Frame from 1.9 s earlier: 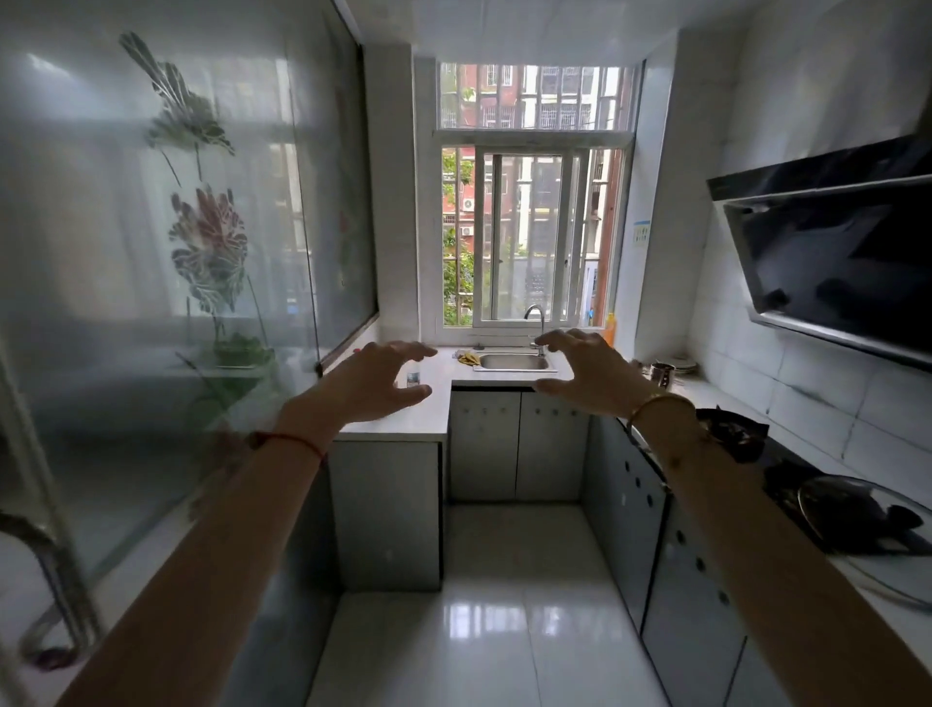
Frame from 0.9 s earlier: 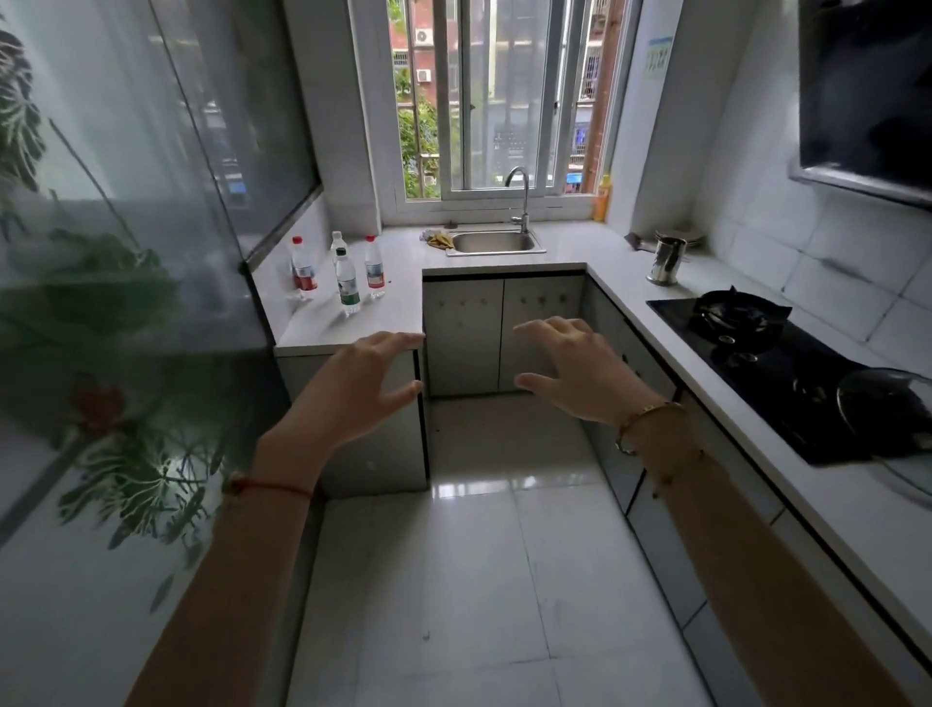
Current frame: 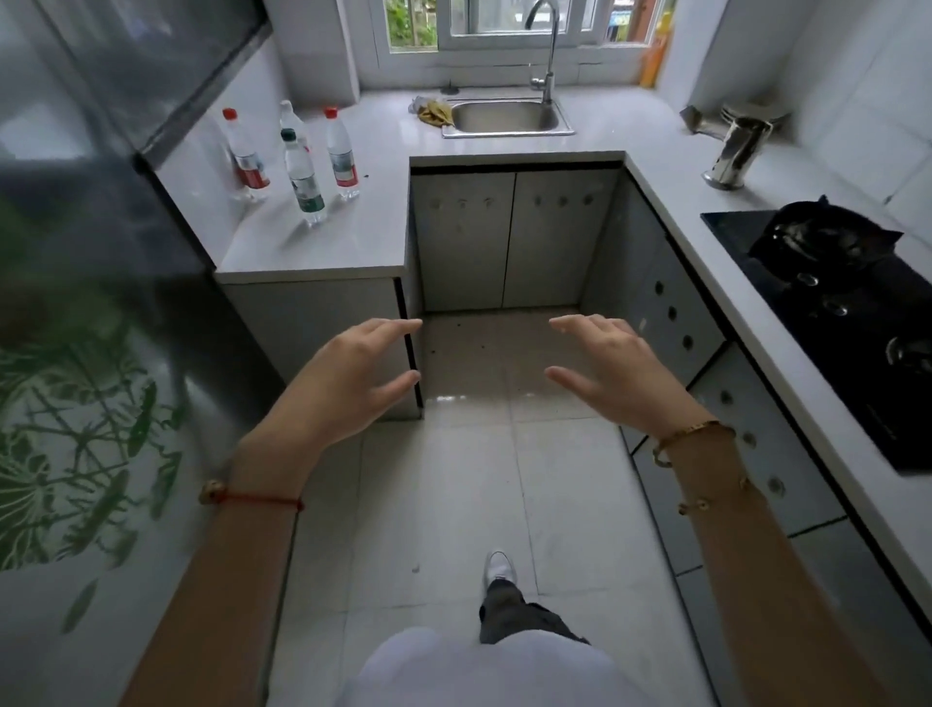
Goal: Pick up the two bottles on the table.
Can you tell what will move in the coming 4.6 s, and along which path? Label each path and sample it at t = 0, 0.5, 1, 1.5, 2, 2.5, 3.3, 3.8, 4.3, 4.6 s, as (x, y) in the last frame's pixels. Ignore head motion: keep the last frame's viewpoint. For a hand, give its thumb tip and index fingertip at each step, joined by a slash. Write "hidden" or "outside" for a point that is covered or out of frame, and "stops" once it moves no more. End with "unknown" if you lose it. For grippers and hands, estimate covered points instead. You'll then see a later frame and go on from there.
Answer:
left hand: (419, 375)/(422, 314) (481, 270)/(477, 225) (492, 222)/(487, 190) (490, 156)/(486, 134) (462, 140)/(455, 125) (442, 119)/(426, 108) (408, 125)/(388, 118) (358, 122)/(340, 116) (320, 140)/(288, 134) (307, 142)/(286, 145)
right hand: (547, 370)/(553, 318) (557, 266)/(555, 234) (559, 223)/(553, 203) (534, 155)/(528, 141) (502, 134)/(493, 125) (468, 101)/(452, 96) (420, 108)/(403, 104) (373, 102)/(357, 93) (342, 115)/(330, 106) (336, 121)/(329, 117)

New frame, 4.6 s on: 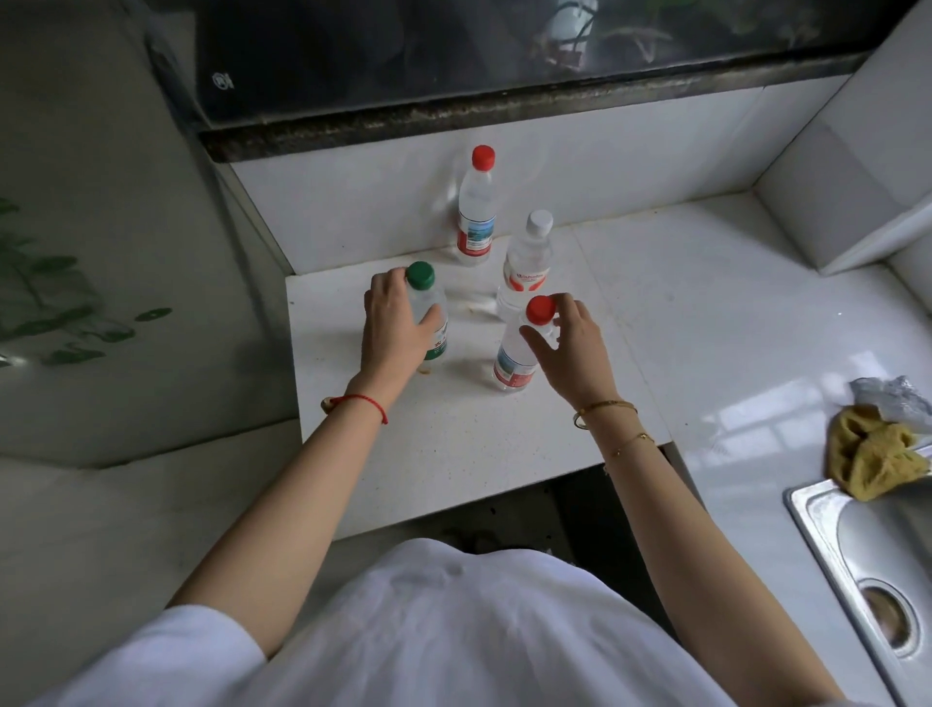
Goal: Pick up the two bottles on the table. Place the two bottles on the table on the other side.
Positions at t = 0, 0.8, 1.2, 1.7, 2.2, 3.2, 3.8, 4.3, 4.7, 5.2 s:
green-capped clear water bottle: (428, 312) (429, 354) (398, 415) (339, 603) outside outside outside outside hidden hidden
red-capped water bottle with red and blue label: (523, 346) (514, 351) (482, 388) (398, 504) (277, 695) outside outside outside hidden hidden
left hand: (436, 307)/(411, 280) (430, 341)/(416, 316) (403, 414)/(385, 393) (336, 642)/(293, 628) outside outside unknown
right hand: (523, 330)/(542, 308) (516, 333)/(532, 306) (482, 384)/(487, 350) (395, 520)/(378, 488) outside outside outside unknown

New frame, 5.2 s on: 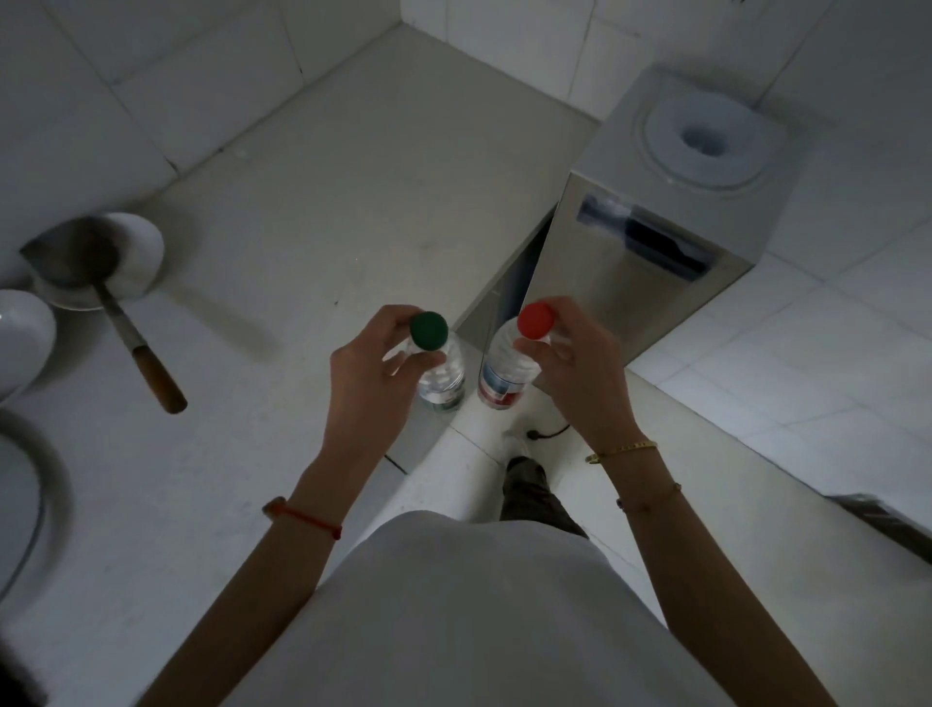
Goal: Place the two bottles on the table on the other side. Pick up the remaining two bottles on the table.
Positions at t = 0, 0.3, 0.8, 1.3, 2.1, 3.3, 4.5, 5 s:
green-capped clear water bottle: (437, 361) (469, 289) (482, 203) (418, 154) (354, 43) outside stops
red-capped water bottle with red and blue label: (511, 359) (528, 285) (532, 188) (468, 136) (392, 24) outside stops
left hand: (437, 352)/(428, 321) (469, 272)/(459, 242) (486, 177)/(467, 153) (422, 126)/(401, 99) (350, 1)/outside outside outside outside
right hand: (519, 341)/(531, 317) (537, 257)/(542, 234) (538, 155)/(538, 128) (462, 105)/(463, 76) outside outside outside outside

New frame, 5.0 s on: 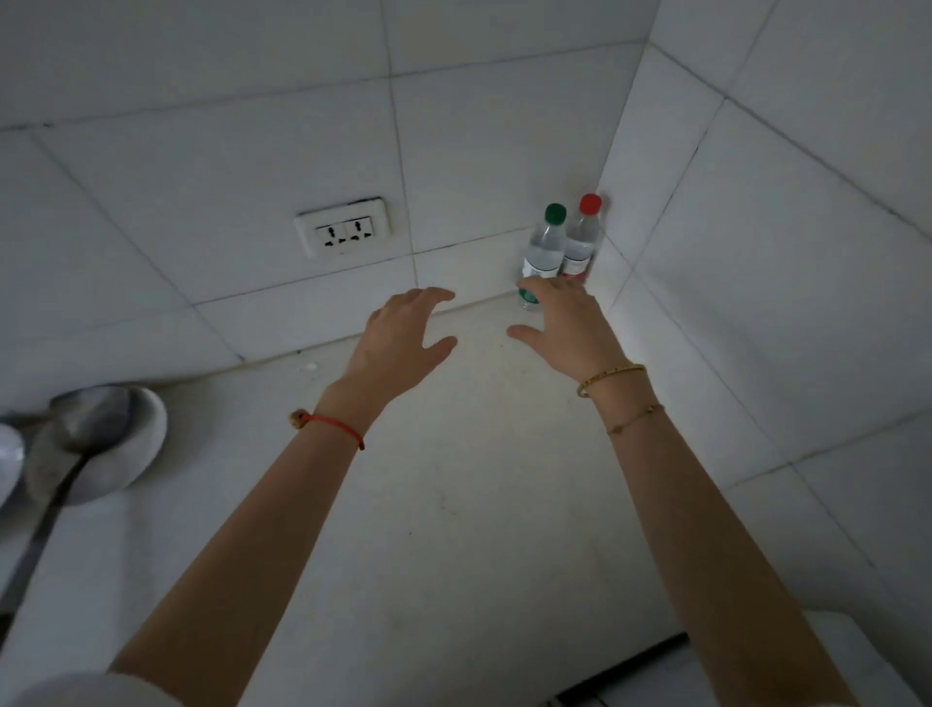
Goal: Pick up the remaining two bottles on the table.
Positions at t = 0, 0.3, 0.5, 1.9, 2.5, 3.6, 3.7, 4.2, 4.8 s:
left hand: (453, 338)/(450, 295) (379, 435)/(378, 389) (332, 529)/(324, 479) unknown
right hand: (507, 329)/(521, 284) (454, 406)/(466, 355) (406, 472)/(418, 421) outside unknown

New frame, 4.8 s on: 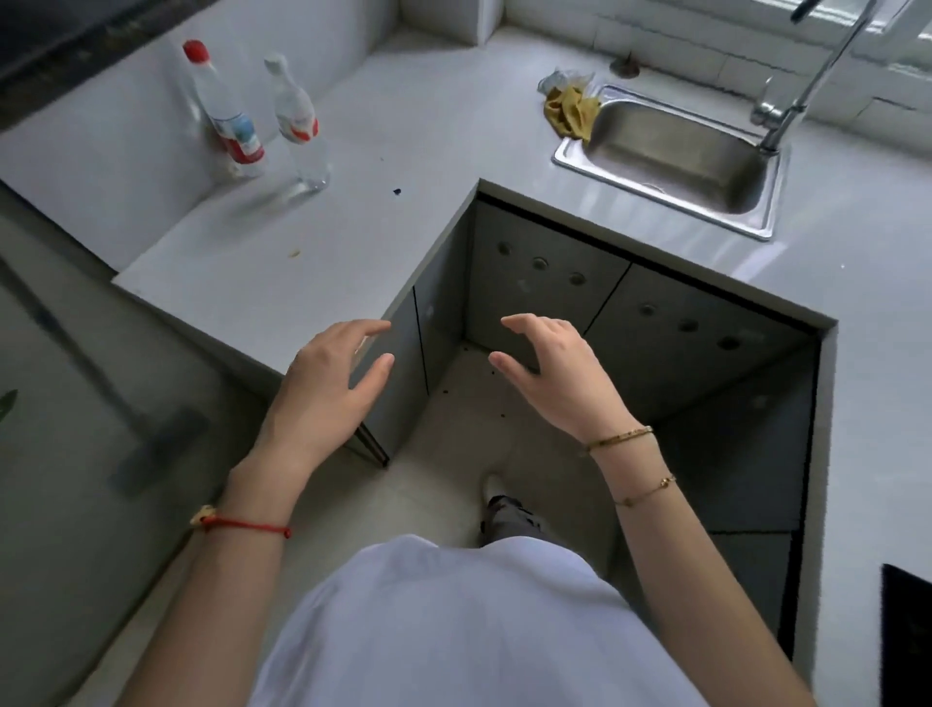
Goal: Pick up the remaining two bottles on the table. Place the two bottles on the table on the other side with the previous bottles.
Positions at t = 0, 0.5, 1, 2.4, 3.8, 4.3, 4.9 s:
red-capped water bottle with red and blue label: (226, 111) (226, 111) (226, 111) (230, 121) (285, 211) (307, 295) (325, 495)
white-capped clear water bottle: (299, 125) (299, 125) (299, 125) (300, 131) (333, 171) (321, 239) (325, 404)
left hand: (387, 356)/(389, 326) (392, 257)/(382, 237) (317, 199)/(303, 182) (208, 47)/(178, 24) (269, 138)/(245, 115) (302, 221)/(263, 206) (324, 443)/(267, 469)
right hand: (494, 354)/(507, 319) (478, 220)/(475, 197) (388, 166)/(382, 148) (267, 70)/(273, 58) (319, 117)/(309, 100) (321, 196)/(294, 179) (317, 378)/(287, 369)

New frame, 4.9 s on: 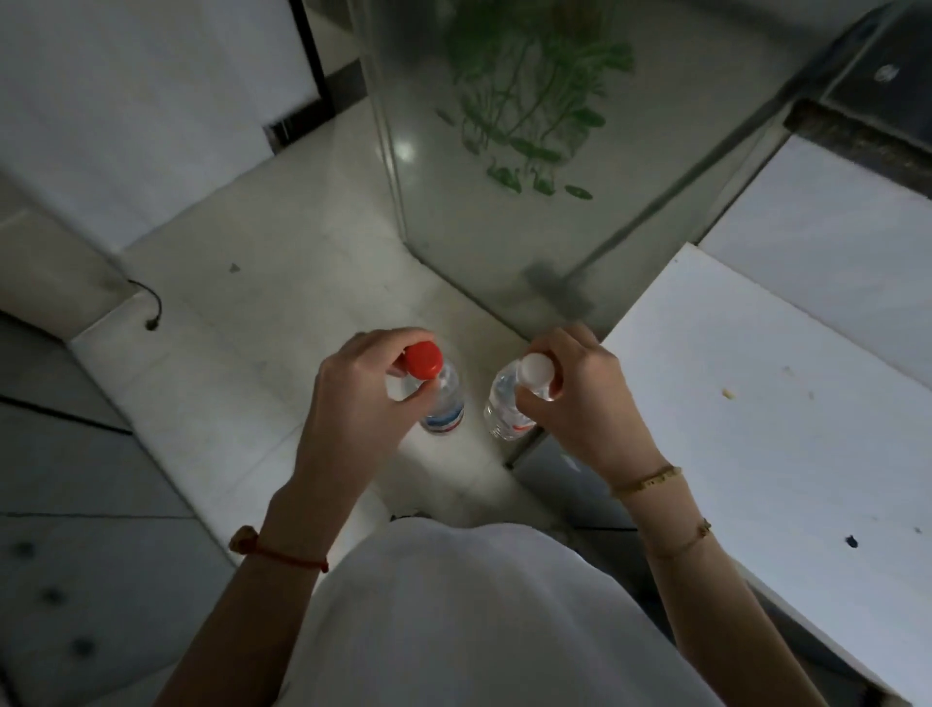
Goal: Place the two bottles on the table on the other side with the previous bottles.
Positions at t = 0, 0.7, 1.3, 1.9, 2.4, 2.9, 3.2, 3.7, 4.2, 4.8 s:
red-capped water bottle with red and blue label: (435, 389) (99, 369) outside outside outside outside outside outside outside outside
white-capped clear water bottle: (517, 398) (243, 347) (95, 185) outside outside outside outside outside outside outside
left hand: (444, 383)/(430, 336) (164, 379)/(128, 336) (33, 239)/outside outside outside outside outside outside outside outside
right hand: (518, 387)/(531, 361) (272, 340)/(274, 316) (121, 196)/(109, 175) outside outside outside outside outside outside outside

